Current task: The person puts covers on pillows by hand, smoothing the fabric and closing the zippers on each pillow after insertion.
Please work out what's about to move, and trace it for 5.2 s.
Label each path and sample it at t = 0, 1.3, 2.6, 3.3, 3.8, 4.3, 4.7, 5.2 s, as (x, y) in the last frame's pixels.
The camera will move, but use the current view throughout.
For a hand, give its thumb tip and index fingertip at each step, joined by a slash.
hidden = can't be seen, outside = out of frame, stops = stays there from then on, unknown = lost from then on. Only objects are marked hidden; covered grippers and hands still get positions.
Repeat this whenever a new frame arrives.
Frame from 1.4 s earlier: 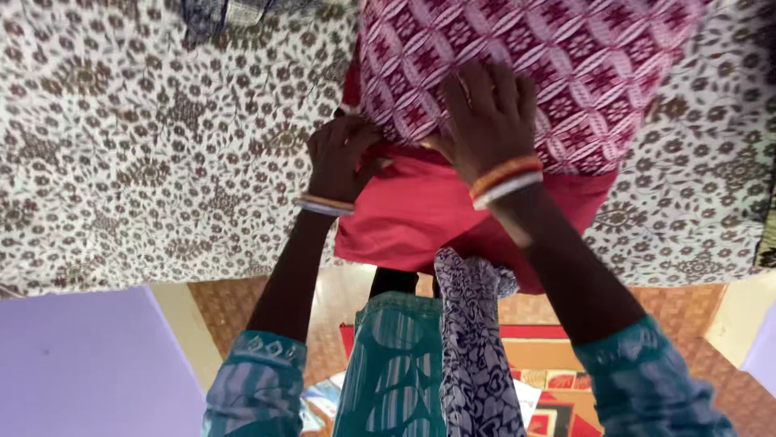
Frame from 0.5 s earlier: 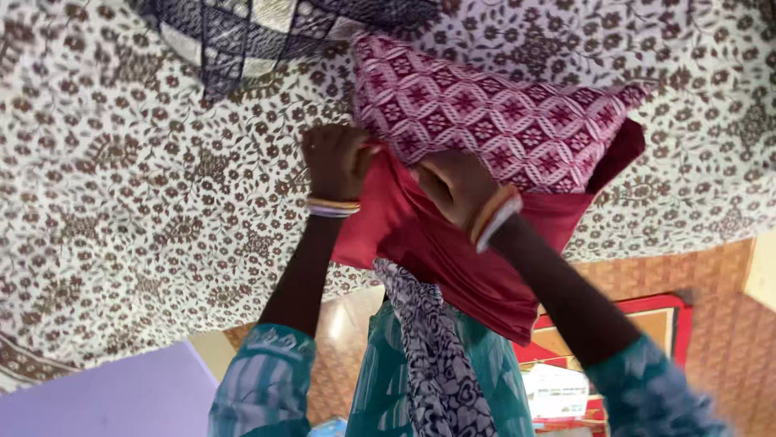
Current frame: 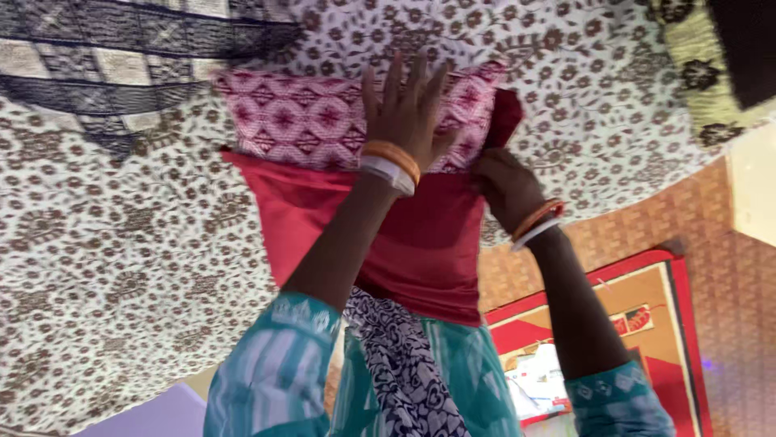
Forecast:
pink patterned pillow: (352, 124) (347, 141) (369, 159) (365, 144) (392, 142) (370, 150) (335, 161) (326, 150)
red and gold embroidered cushion cover: (394, 237) (384, 215) (406, 228) (348, 215) (364, 195) (371, 201) (375, 198) (375, 193)
left hand: (451, 130)/(440, 65) (461, 152)/(463, 148) (301, 164)/(306, 150) (264, 119)/(253, 105) (272, 169)/(265, 162) (267, 165)/(261, 160) (444, 170)/(430, 110) (438, 147)/(414, 97)
right hand: (483, 184)/(480, 169) (509, 143)/(505, 135) (282, 155)/(272, 134) (263, 175)/(268, 118) (276, 153)/(290, 113) (443, 89)/(444, 51) (446, 103)/(441, 78) (485, 143)/(482, 127)

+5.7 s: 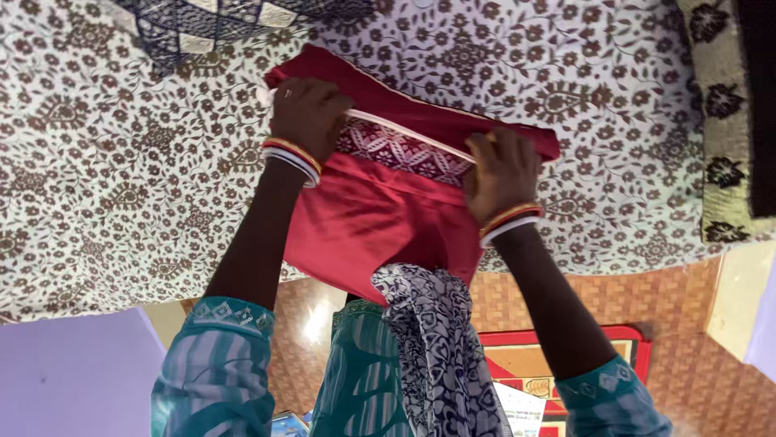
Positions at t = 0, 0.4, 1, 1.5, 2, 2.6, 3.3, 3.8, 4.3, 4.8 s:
pink patterned pillow: (398, 152) (354, 125) (346, 117) hidden hidden hidden hidden hidden hidden hidden
red and gold embroidered cushion cover: (394, 182) (391, 180) (395, 183) (383, 191) (382, 90) (425, 78) (434, 108) (464, 149) (464, 147) (478, 149)
left hand: (344, 118)/(351, 108) (318, 130)/(328, 87) (327, 137)/(324, 116) (326, 132)/(322, 122) (285, 126)/(281, 120) (367, 226)/(356, 200) (323, 189)/(317, 175) (345, 169)/(338, 155) (349, 173)/(348, 158) (359, 214)/(357, 201)
right hand: (469, 172)/(469, 143) (334, 174)/(344, 138) (336, 141)/(352, 107) (379, 153)/(396, 140) (437, 146)/(446, 162) (435, 236)/(438, 214) (545, 148)/(558, 145) (411, 220)/(434, 179) (347, 228)/(359, 183) (341, 213)/(343, 189)

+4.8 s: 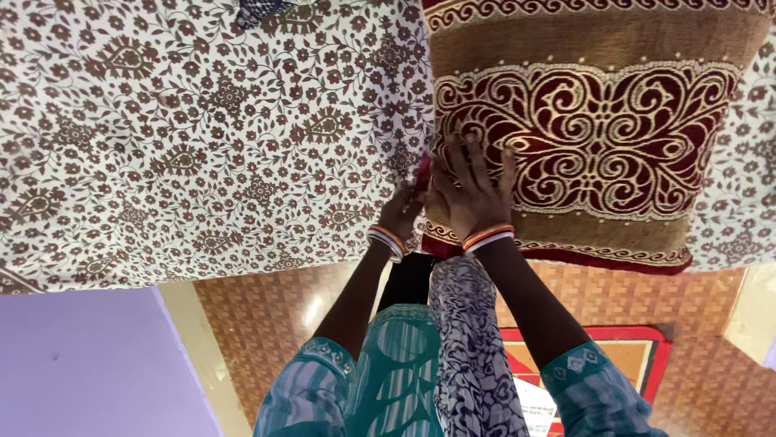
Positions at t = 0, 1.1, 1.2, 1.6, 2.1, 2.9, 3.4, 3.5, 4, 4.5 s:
red and gold embroidered cushion cover: (580, 136) (564, 140) (556, 140) (539, 140) (559, 140) (556, 144) (556, 142) (541, 148) (312, 215) (118, 197)
left hand: (424, 198)/(421, 185) (559, 260)/(566, 201) (567, 261)/(592, 207) (550, 255)/(571, 194) (508, 239)/(489, 183) (538, 198)/(526, 150) (451, 145)/(407, 127) (428, 158)/(399, 147) (268, 280)/(255, 267) (135, 276)/(111, 269)
right hand: (430, 193)/(435, 168) (544, 260)/(564, 214) (559, 253)/(575, 218) (597, 258)/(587, 232) (535, 233)/(561, 189) (531, 187)/(553, 143) (654, 147)/(681, 112) (645, 160)/(661, 117) (367, 158)/(371, 128) (76, 89)/(94, 24)

